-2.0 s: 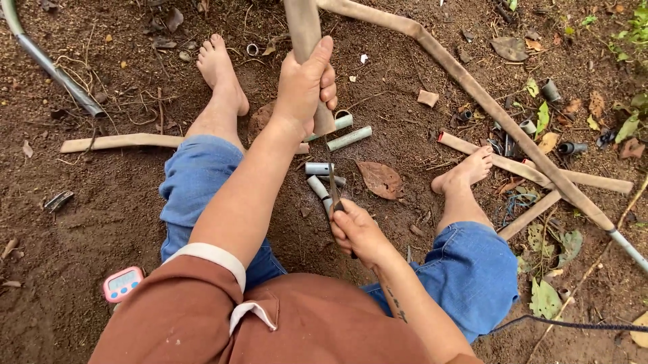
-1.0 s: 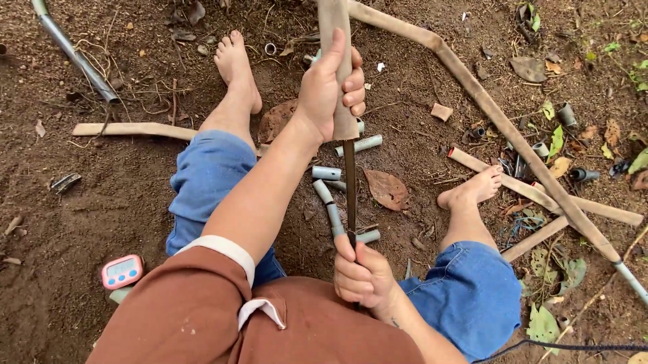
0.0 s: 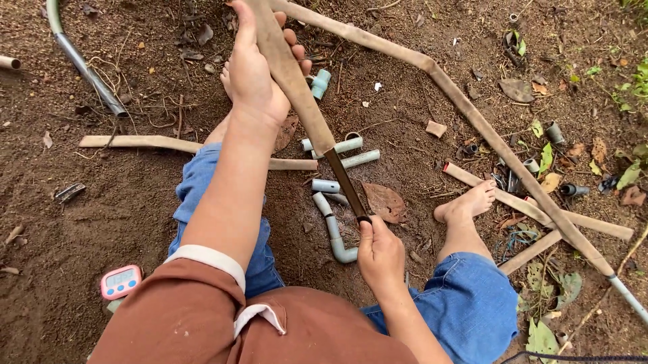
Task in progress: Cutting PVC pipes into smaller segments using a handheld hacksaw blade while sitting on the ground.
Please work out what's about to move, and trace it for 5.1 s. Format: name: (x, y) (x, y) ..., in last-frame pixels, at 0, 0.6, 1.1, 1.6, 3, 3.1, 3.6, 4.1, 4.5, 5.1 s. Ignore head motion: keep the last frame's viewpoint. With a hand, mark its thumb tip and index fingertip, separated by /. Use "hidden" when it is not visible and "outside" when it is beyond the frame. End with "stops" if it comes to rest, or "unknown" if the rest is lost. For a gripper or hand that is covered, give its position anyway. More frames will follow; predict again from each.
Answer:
short beige hose piece with red lining: (285, 69) (341, 106) (319, 100) (327, 114) (212, 51) (205, 43) (86, 19) (216, 48) (242, 66) (334, 135)
hacksaw blade with black taped handle: (337, 167) (362, 206) (348, 208) (351, 213) (328, 174) (330, 174) (419, 168) (525, 87) (370, 152) (374, 101)
left hand: (231, 8)/(281, 14) (314, 55)/(359, 84) (292, 24)/(329, 62) (360, 69)/(351, 76) outside outside outside outside/(186, 12) (204, 15)/(220, 38) (341, 88)/(342, 111)
right hand: (366, 225)/(362, 227) (361, 215)/(351, 223) (365, 254)/(355, 272) (347, 235)/(343, 240) (384, 243)/(379, 263) (387, 247)/(384, 269) (433, 250)/(432, 279) (409, 216)/(405, 208) (369, 195)/(360, 203) (348, 186)/(355, 179)

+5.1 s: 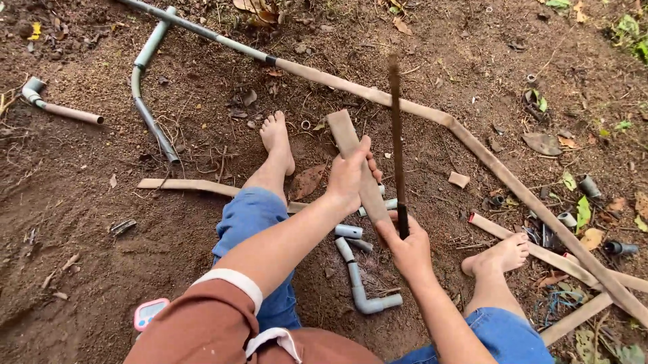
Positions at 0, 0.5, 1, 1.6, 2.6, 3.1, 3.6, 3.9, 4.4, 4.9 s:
short beige hose piece with red lining: (362, 177) (385, 178) (363, 248) (369, 248) (356, 202) (356, 211) stops
hacksaw blade with black taped handle: (398, 147) (456, 122) (377, 165) (426, 139) (424, 147) (400, 147) (374, 148) (369, 149) (377, 150) (377, 147)
left hand: (368, 137)/(369, 156) (381, 146)/(363, 100) (407, 254)/(407, 254) (428, 201)/(431, 237) (391, 226)/(398, 200) (391, 230)/(397, 207) (393, 247)/(390, 217) (393, 240)/(390, 207) (393, 242)/(382, 215) (391, 247)/(385, 217)
right hand: (377, 224)/(384, 218) (417, 217)/(425, 210) (422, 221)/(417, 228) (429, 217)/(429, 216) (436, 215)/(426, 209) (392, 232)/(414, 223) (388, 241)/(409, 231) (395, 231)/(407, 241) (394, 230)/(407, 240) (393, 239)/(408, 234)

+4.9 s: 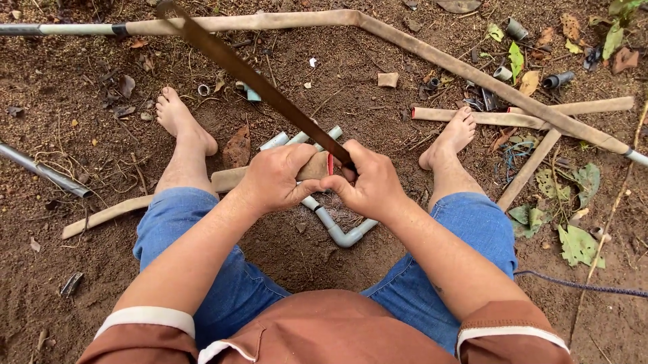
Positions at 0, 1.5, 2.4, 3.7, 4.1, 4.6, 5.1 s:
short beige hose piece with red lining: (273, 174) (338, 110) (362, 112) (229, 104) (277, 141) (277, 155) (278, 156)
hacksaw blade with black taped handle: (260, 86) outside outside (332, 109) (308, 145) stops
left hand: (324, 190)/(312, 159) (306, 180)/(315, 163) (413, 302)/(414, 308) (198, 76)/(219, 61) (265, 115)/(275, 101) (262, 103)/(269, 124) (269, 100)/(276, 124)
right hand: (318, 183)/(339, 168) (373, 106)/(392, 113) (400, 108)/(419, 114) (355, 154)/(353, 132) (285, 185)/(290, 153) (286, 186)/(301, 178) (280, 189)/(297, 184)

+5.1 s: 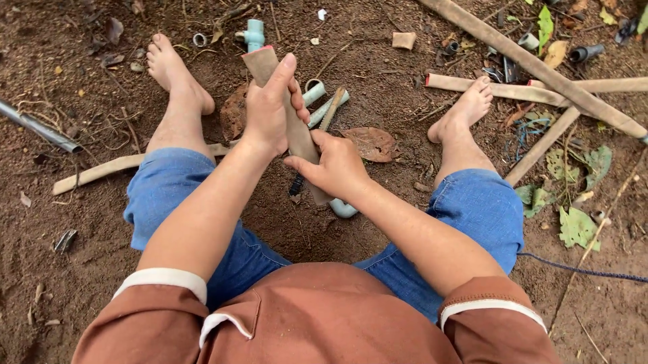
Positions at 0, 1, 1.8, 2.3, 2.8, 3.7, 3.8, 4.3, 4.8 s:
short beige hose piece with red lining: (292, 126) (319, 151) (299, 124) (296, 104) (296, 110) (295, 115) (293, 112) (302, 150) (265, 119)
left hand: (286, 60)/(292, 89) (359, 153)/(337, 158) (317, 77)/(309, 97) (276, 56)/(299, 79) (298, 69)/(304, 100) (297, 63)/(300, 97) (291, 55)/(294, 90) (288, 106)/(313, 141) (272, 78)/(276, 106)
right hand: (291, 162)/(309, 157) (293, 189)/(302, 184) (287, 175)/(305, 169) (304, 152)/(316, 129) (305, 160)/(327, 154) (307, 160)/(325, 168) (298, 163)/(321, 167) (331, 199)/(313, 234) (311, 174)/(279, 165)

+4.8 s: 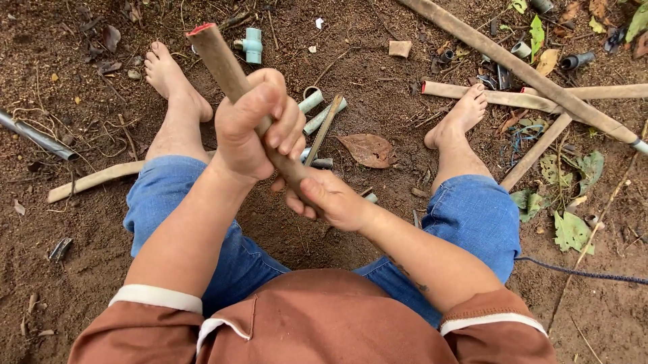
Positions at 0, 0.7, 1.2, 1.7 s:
short beige hose piece with red lining: (261, 126) (287, 77) (261, 88) (272, 101)
left hand: (269, 87)/(273, 113) (309, 87)/(317, 90) (264, 77)/(291, 103) (296, 94)/(292, 113)
right hand: (308, 180)/(275, 171) (308, 159)/(328, 162) (299, 153)/(316, 158) (299, 164)/(322, 171)

